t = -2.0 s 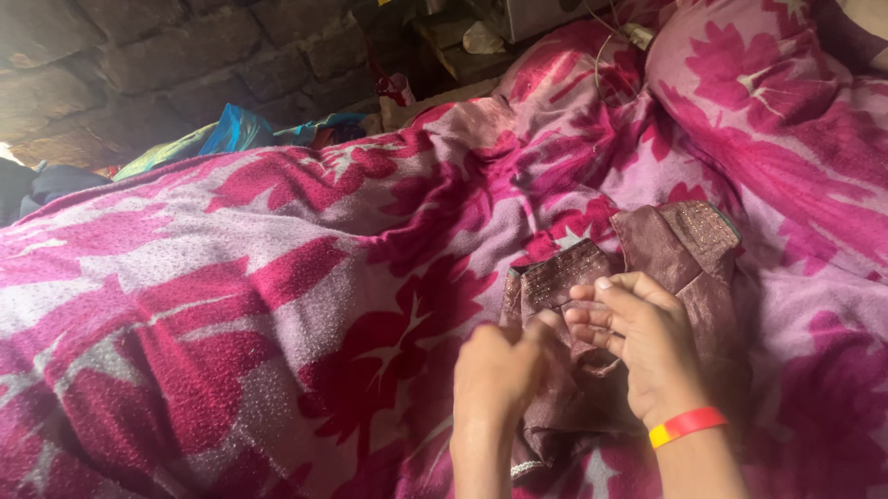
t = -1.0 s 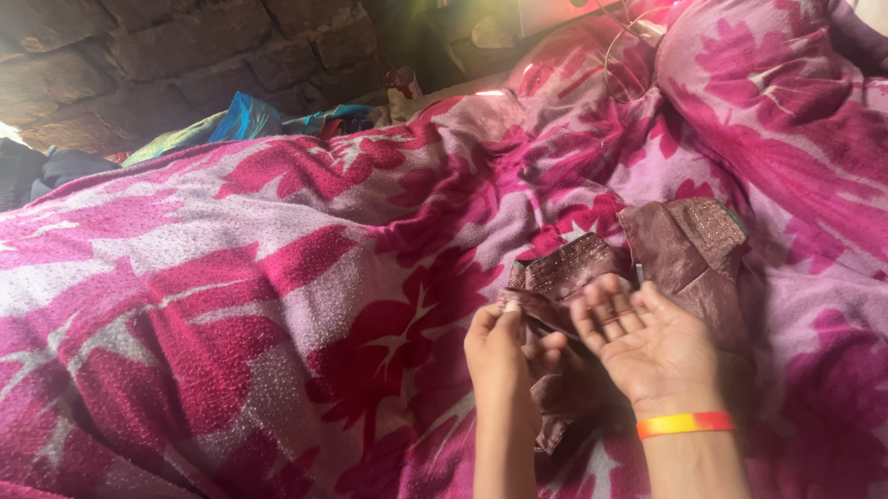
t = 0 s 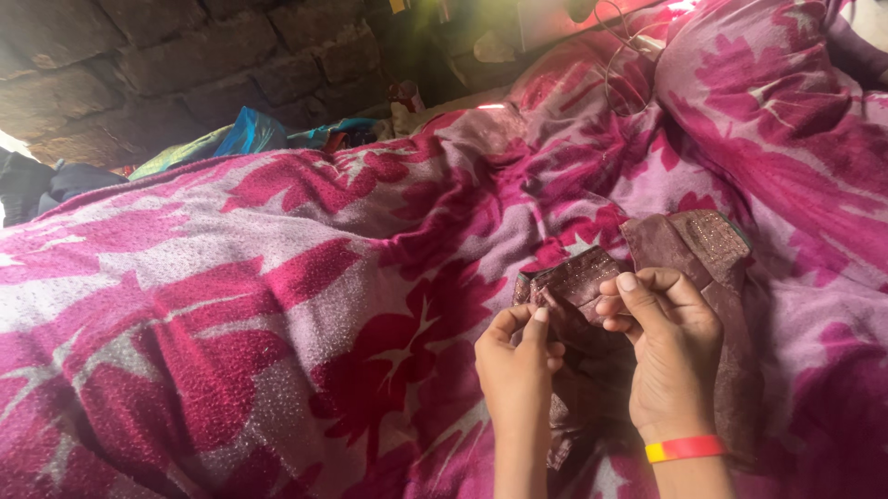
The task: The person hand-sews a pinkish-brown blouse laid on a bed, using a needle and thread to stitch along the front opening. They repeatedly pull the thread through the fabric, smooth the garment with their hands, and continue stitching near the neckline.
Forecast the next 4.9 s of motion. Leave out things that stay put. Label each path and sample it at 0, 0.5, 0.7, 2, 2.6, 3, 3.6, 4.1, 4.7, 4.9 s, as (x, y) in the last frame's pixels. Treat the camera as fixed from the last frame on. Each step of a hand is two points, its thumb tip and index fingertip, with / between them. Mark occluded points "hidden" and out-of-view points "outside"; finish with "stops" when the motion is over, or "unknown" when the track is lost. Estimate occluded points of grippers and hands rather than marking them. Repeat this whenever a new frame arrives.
sewing needle with thread: (617, 280) (618, 280) (627, 275) (600, 249) (567, 205) (541, 242) (573, 251) (547, 285) (541, 298) (543, 302)
left hand: (539, 312)/(543, 315) (513, 300)/(527, 301) (489, 301)/(512, 295) (465, 264)/(483, 276) (473, 239)/(468, 222) (521, 268)/(520, 259) (527, 286)/(542, 287) (533, 289)/(536, 293) (552, 303)/(536, 291) (557, 323)/(540, 293)
right hand: (626, 280)/(632, 278) (627, 282)/(626, 283) (635, 276)/(633, 278) (602, 249)/(612, 255) (570, 201)/(577, 213) (542, 241)/(550, 246) (580, 247)/(581, 247) (555, 281)/(553, 285) (550, 299)/(549, 305) (551, 300)/(550, 305)

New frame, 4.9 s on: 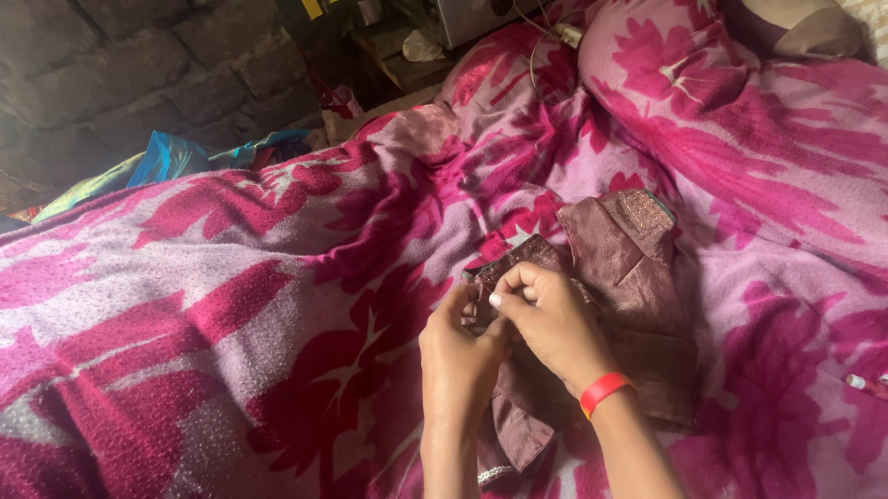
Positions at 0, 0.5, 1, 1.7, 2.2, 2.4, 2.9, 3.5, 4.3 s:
sewing needle with thread: (488, 301) (493, 278) (532, 249) (567, 249) (548, 255) (551, 255) (553, 256) (574, 237) (584, 230)
left hand: (502, 320)/(484, 292) (472, 289)/(476, 296) (483, 297)/(493, 301) (505, 306)/(508, 305) (495, 304)/(499, 295) (494, 303)/(497, 293) (498, 308)/(502, 297) (486, 296)/(489, 296) (440, 297)/(446, 294)
right hand: (496, 297)/(496, 303) (497, 275)/(500, 281) (525, 256)/(526, 260) (559, 258)/(558, 269) (543, 259)/(545, 268) (546, 257)/(545, 267) (550, 259)/(551, 270) (576, 238)/(573, 251) (592, 228)/(592, 227)

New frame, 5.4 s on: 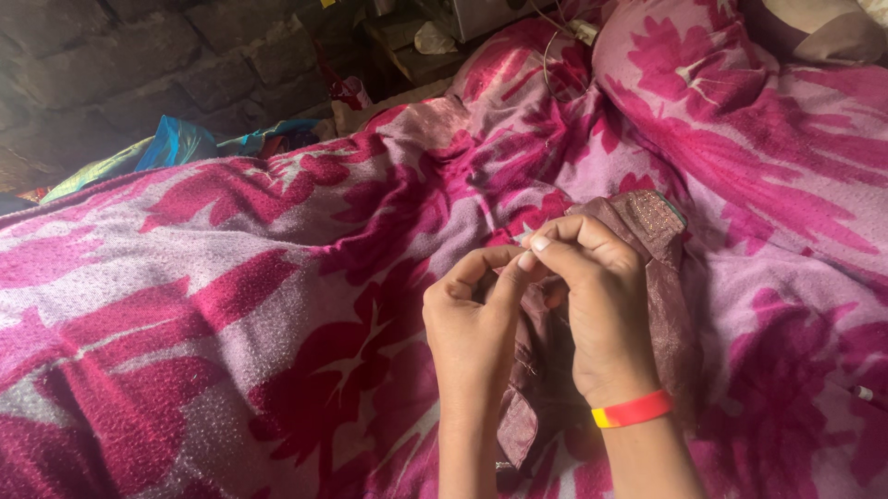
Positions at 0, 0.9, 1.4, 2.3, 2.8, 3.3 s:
sewing needle with thread: (529, 241) (551, 235) (628, 218) (608, 214) (519, 258) (593, 211)
left hand: (523, 257)/(524, 257) (508, 252)/(509, 257) (488, 256)/(492, 262) (497, 255)/(493, 261) (513, 262)/(513, 269) (504, 257)/(498, 260)
right hand: (544, 243)/(536, 248) (572, 219)/(564, 223) (646, 212)/(647, 211) (612, 212)/(607, 217) (525, 250)/(517, 261) (597, 212)/(597, 218)

